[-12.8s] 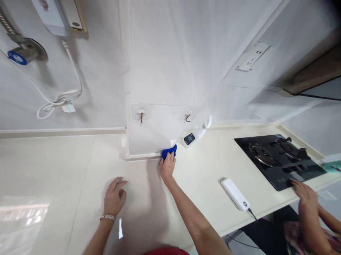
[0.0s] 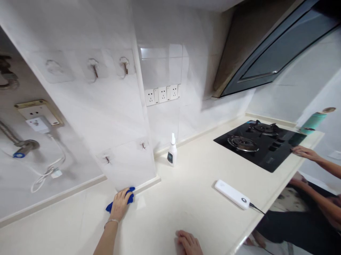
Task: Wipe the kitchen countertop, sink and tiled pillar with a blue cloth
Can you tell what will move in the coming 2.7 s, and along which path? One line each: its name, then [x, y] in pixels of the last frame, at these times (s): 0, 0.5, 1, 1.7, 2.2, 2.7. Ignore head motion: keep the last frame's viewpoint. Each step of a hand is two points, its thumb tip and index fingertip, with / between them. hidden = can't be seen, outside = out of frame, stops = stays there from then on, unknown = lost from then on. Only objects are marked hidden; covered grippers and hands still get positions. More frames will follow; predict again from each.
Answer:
blue cloth: [121, 199] [100, 189] [107, 170] [120, 213] [162, 241] [165, 200]
left hand: [126, 198]/[132, 192] [88, 184]/[86, 183] [102, 166]/[94, 163] [113, 200]/[114, 199] [157, 215]/[156, 214] [127, 229]/[123, 222]

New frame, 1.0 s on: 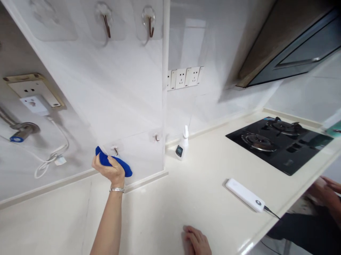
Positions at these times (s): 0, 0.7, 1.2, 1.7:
blue cloth: [114, 162] [126, 204] [170, 237] [176, 198]
left hand: [109, 158]/[99, 154] [118, 192]/[120, 191] [166, 211]/[163, 208] [134, 223]/[129, 213]

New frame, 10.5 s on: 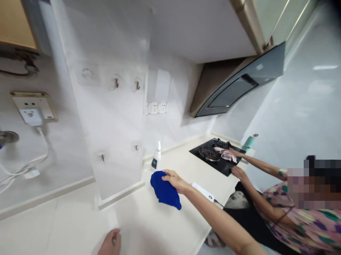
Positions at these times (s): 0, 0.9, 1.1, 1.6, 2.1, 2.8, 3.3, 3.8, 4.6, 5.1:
blue cloth: [165, 189] [157, 225] [145, 218] [143, 216] [142, 217] [141, 219] [142, 220] [161, 208] [163, 221] [164, 216]
left hand: [118, 232]/[120, 231] [143, 211]/[136, 210] [130, 218]/[121, 216] [138, 225]/[131, 214] [137, 224]/[130, 214] [136, 227]/[132, 215] [132, 226]/[131, 217] [107, 235]/[105, 233] [155, 243]/[155, 238] [155, 221]/[153, 211]
right hand: [162, 179]/[159, 175] [168, 211]/[168, 211] [177, 208]/[173, 202] [173, 235]/[167, 221] [172, 221]/[170, 209] [158, 221]/[159, 215] [160, 217]/[162, 214] [170, 196]/[173, 196] [166, 240]/[162, 232] [167, 231]/[161, 217]

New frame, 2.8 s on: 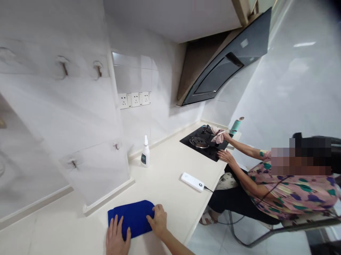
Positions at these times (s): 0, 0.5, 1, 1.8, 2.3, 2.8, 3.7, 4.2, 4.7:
blue cloth: [132, 219] [132, 221] [149, 207] [154, 218] [155, 213] [147, 219] [117, 227] [110, 222] [121, 205]
left hand: [127, 229]/[122, 217] [121, 230]/[120, 220] [92, 247]/[90, 243] [146, 242]/[146, 236] [146, 219]/[144, 209] [138, 214]/[134, 207] [111, 221]/[109, 217] [129, 218]/[116, 211] [127, 212]/[129, 199]
right hand: [150, 218]/[151, 211] [150, 215]/[153, 211] [158, 193]/[161, 192] [157, 238]/[152, 230] [159, 227]/[153, 214] [165, 222]/[160, 210] [164, 240]/[156, 239] stops

